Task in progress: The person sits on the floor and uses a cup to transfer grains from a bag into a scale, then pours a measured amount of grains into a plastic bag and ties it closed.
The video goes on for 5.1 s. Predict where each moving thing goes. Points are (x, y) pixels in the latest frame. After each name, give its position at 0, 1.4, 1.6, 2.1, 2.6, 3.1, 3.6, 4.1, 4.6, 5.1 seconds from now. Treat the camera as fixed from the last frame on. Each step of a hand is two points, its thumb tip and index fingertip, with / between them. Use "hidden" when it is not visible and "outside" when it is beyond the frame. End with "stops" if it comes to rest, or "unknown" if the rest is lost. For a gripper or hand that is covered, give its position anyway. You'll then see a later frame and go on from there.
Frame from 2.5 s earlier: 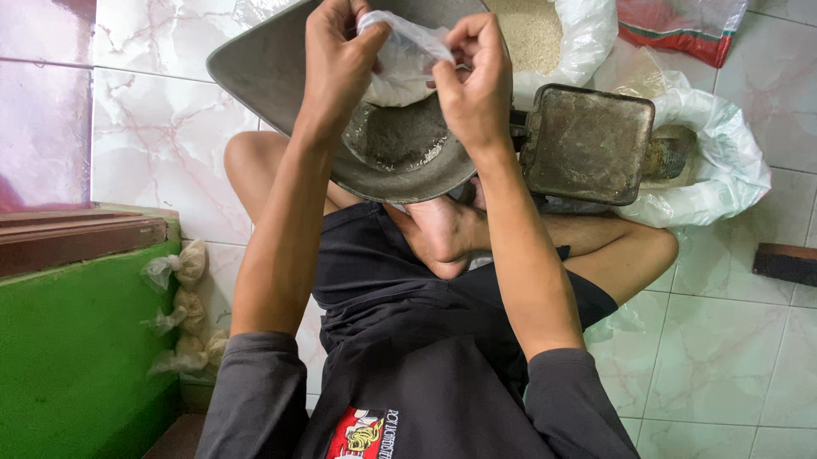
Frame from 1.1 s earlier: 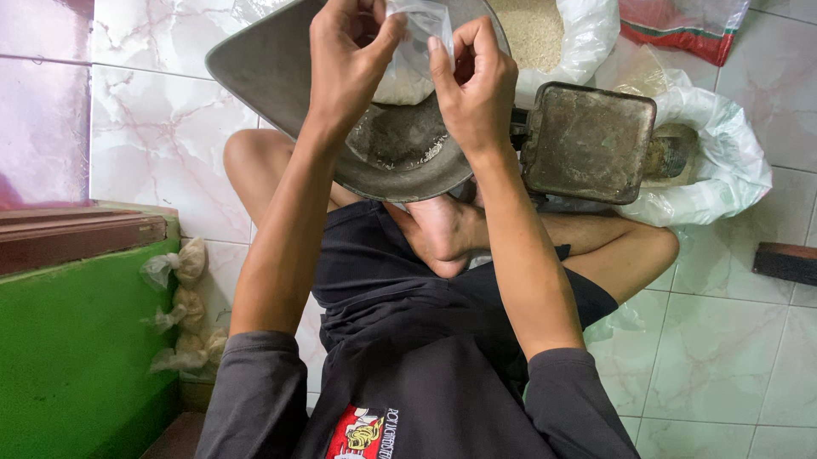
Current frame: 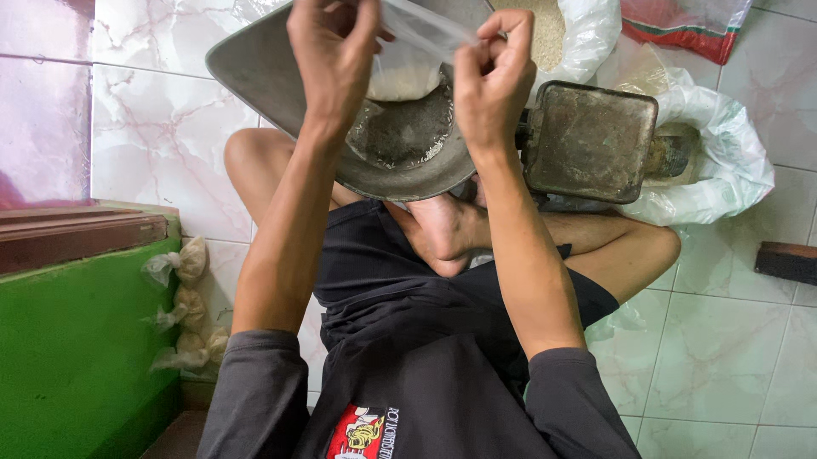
small clear plastic bag of grains: (411, 56) (422, 51) (427, 51) (420, 47) (438, 45) (437, 53) (438, 50) (444, 69) (438, 92) (429, 106)
left hand: (379, 10)/(373, 19) (404, 15)/(380, 24) (407, 22)/(389, 28) outside/(371, 14) (392, 21)/(384, 9) (402, 20)/(402, 20) (392, 18)/(379, 12) (403, 50)/(396, 31) (413, 87)/(405, 71) (375, 76)/(377, 55)
right hand: (472, 47)/(480, 44) (459, 30)/(470, 47) (461, 34)/(462, 45) (479, 33)/(486, 32) (490, 40)/(495, 25) (475, 61)/(449, 57) (474, 50)/(483, 29) (494, 69)/(471, 66) (464, 104)/(473, 106) (461, 110)/(471, 102)

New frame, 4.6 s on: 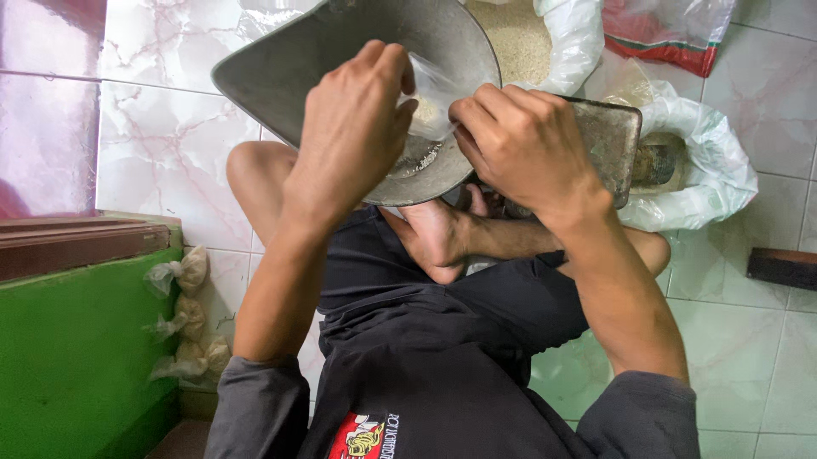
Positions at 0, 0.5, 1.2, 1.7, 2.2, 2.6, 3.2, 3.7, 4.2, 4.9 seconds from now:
small clear plastic bag of grains: (430, 105) (422, 118) (432, 111) (441, 101) (449, 97) (445, 103) (431, 108) (445, 127) (439, 125) (423, 122)
left hand: (407, 101)/(399, 86) (371, 91)/(372, 72) (407, 103)/(386, 98) (391, 81)/(388, 79) (426, 85)/(411, 84) (394, 86)/(397, 74) (403, 99)/(379, 92) (415, 133)/(385, 138) (392, 129)/(378, 120) (381, 118)/(369, 101)
right hand: (455, 115)/(464, 118) (452, 121)/(462, 114) (480, 107)/(472, 100) (502, 89)/(509, 88) (482, 84)/(488, 93) (520, 96)/(520, 90) (485, 113)/(501, 101) (492, 150)/(512, 136) (503, 136)/(525, 140) (503, 144)/(519, 135)

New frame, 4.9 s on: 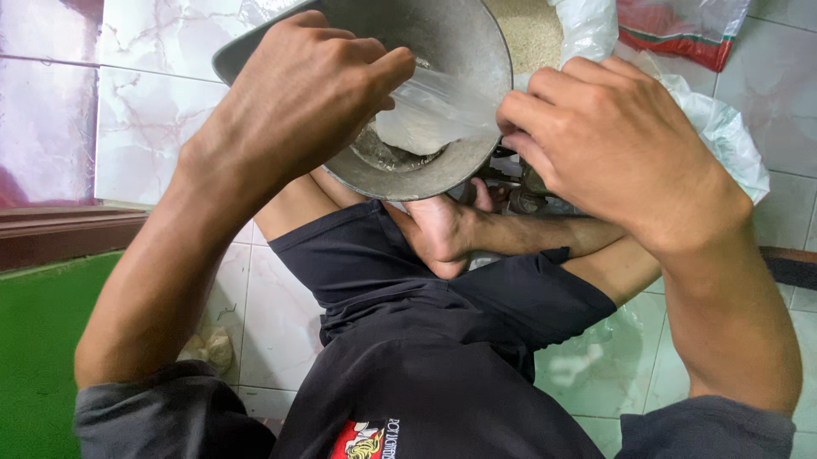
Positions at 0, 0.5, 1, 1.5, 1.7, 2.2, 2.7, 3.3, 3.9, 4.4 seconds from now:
small clear plastic bag of grains: (431, 112) (447, 104) (485, 111) (464, 141) (472, 135) (472, 127) (473, 136) (465, 145) (429, 124) (437, 119)
left hand: (387, 107)/(375, 89) (411, 122)/(392, 129) (447, 161)/(428, 162) (409, 177)/(399, 180) (420, 181)/(406, 189) (424, 162)/(411, 169) (438, 185)/(411, 192) (427, 161)/(402, 172) (392, 100)/(374, 126) (403, 103)/(377, 112)
right hand: (514, 136)/(532, 127) (527, 87)/(528, 89) (532, 84)/(531, 80) (522, 117)/(530, 114) (527, 110)/(533, 110) (538, 101)/(538, 101) (527, 110)/(532, 115) (544, 114)/(538, 112) (492, 128)/(489, 86) (515, 96)/(521, 95)

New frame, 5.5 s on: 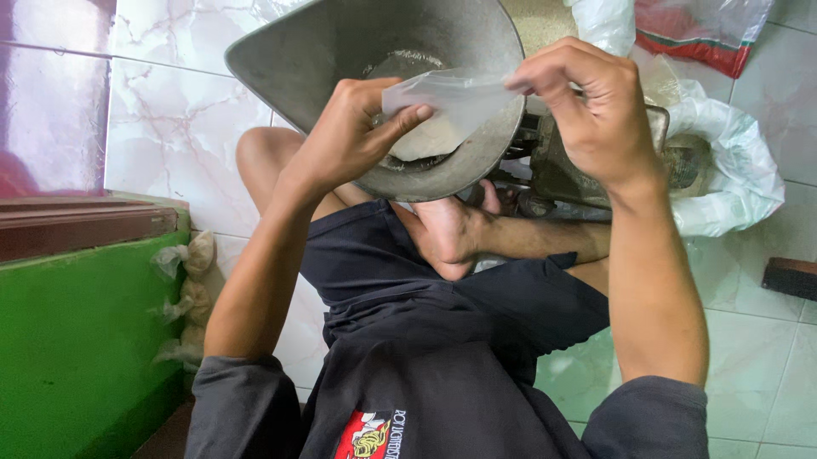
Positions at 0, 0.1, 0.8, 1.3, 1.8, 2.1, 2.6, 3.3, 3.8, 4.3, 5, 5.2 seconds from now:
small clear plastic bag of grains: (444, 112) (443, 110) (435, 89) (460, 82) (480, 70) (489, 66) (485, 84) (445, 106) (445, 102) (450, 60) (566, 127) (581, 111)
left hand: (431, 112)/(437, 103) (429, 104)/(424, 117) (445, 130)/(475, 100) (486, 127)/(479, 122) (495, 99)/(486, 74) (497, 88)/(490, 91) (471, 90)/(467, 77) (466, 77)/(545, 111) (475, 72)/(455, 113) (491, 63)/(455, 87) (535, 107)/(541, 103) (537, 115)/(533, 117)
right hand: (538, 67)/(513, 77) (538, 83)/(517, 58) (508, 1)/(475, 24) (453, 45)/(433, 50) (497, 19)/(483, 41) (489, 21)/(497, 53) outside/(502, 19) (543, 23)/(514, 76) (588, 113)/(541, 154) (543, 141)/(552, 114) (527, 131)/(527, 111) (535, 129)/(534, 111)

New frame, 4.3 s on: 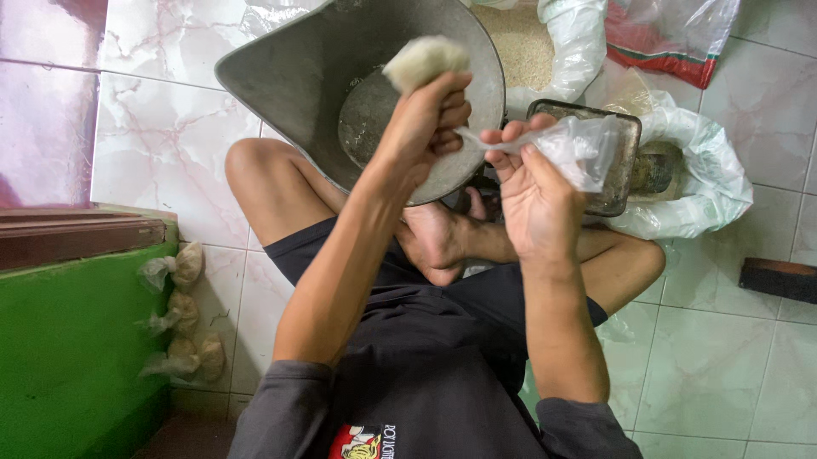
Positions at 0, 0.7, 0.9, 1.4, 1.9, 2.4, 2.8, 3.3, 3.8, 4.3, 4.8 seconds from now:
small clear plastic bag of grains: (434, 74) (545, 135) (557, 121) (550, 113) (542, 116) (549, 127) (552, 140) (565, 144) (556, 152) (571, 164) (550, 180)
left hand: (472, 77)/(439, 99) (515, 118)/(520, 113) (516, 124)/(513, 126) (509, 127)/(503, 133) (498, 125)/(520, 124) (502, 135)/(513, 123) (496, 127)/(504, 109) (512, 136)/(524, 114) (517, 124)/(514, 113) (549, 143)/(538, 134) (525, 128)/(525, 119)
right hand: (523, 148)/(531, 124) (509, 140)/(509, 122) (516, 138)/(515, 121) (526, 114)/(508, 116) (531, 119)/(509, 107) (526, 133)/(531, 102) (518, 142)/(538, 115) (535, 146)/(545, 127) (535, 151)/(544, 127) (542, 141)/(551, 113) (554, 161)/(562, 126)

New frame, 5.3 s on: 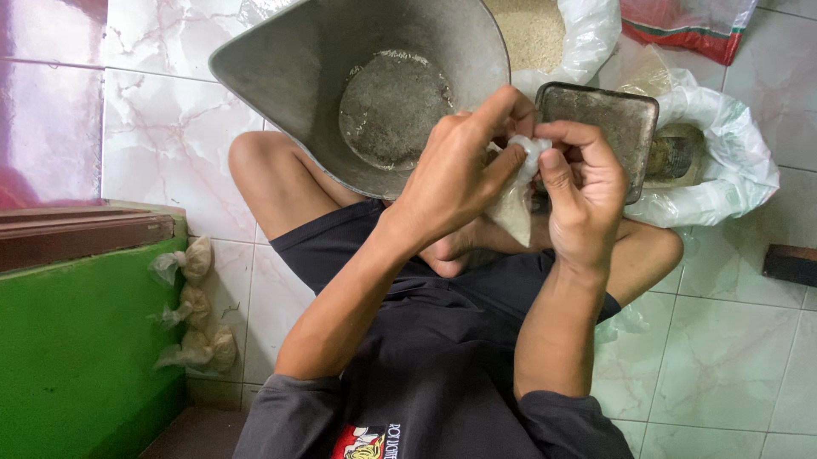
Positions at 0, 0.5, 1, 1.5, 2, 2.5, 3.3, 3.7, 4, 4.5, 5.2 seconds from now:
small clear plastic bag of grains: (516, 194) (506, 214) (529, 222) (531, 223) (542, 225) (521, 186) (530, 169) (529, 172) (522, 184) (419, 22) (368, 108)
left hand: (516, 151)/(520, 135) (512, 172)/(519, 162) (541, 191)/(542, 180) (554, 188)/(562, 194) (566, 198)/(570, 219) (532, 176)/(527, 170) (512, 186)/(523, 147) (535, 212)/(517, 156) (529, 210)/(511, 174) (408, 54)/(385, 30) (369, 121)/(349, 105)
right hand: (547, 152)/(543, 133) (541, 170)/(546, 163) (568, 164)/(574, 166) (574, 161)/(578, 169) (592, 164)/(595, 166) (545, 203)/(533, 184) (583, 182)/(568, 153) (584, 184)/(575, 167) (600, 196)/(609, 167) (633, 297)/(639, 289) (546, 236)/(546, 219)

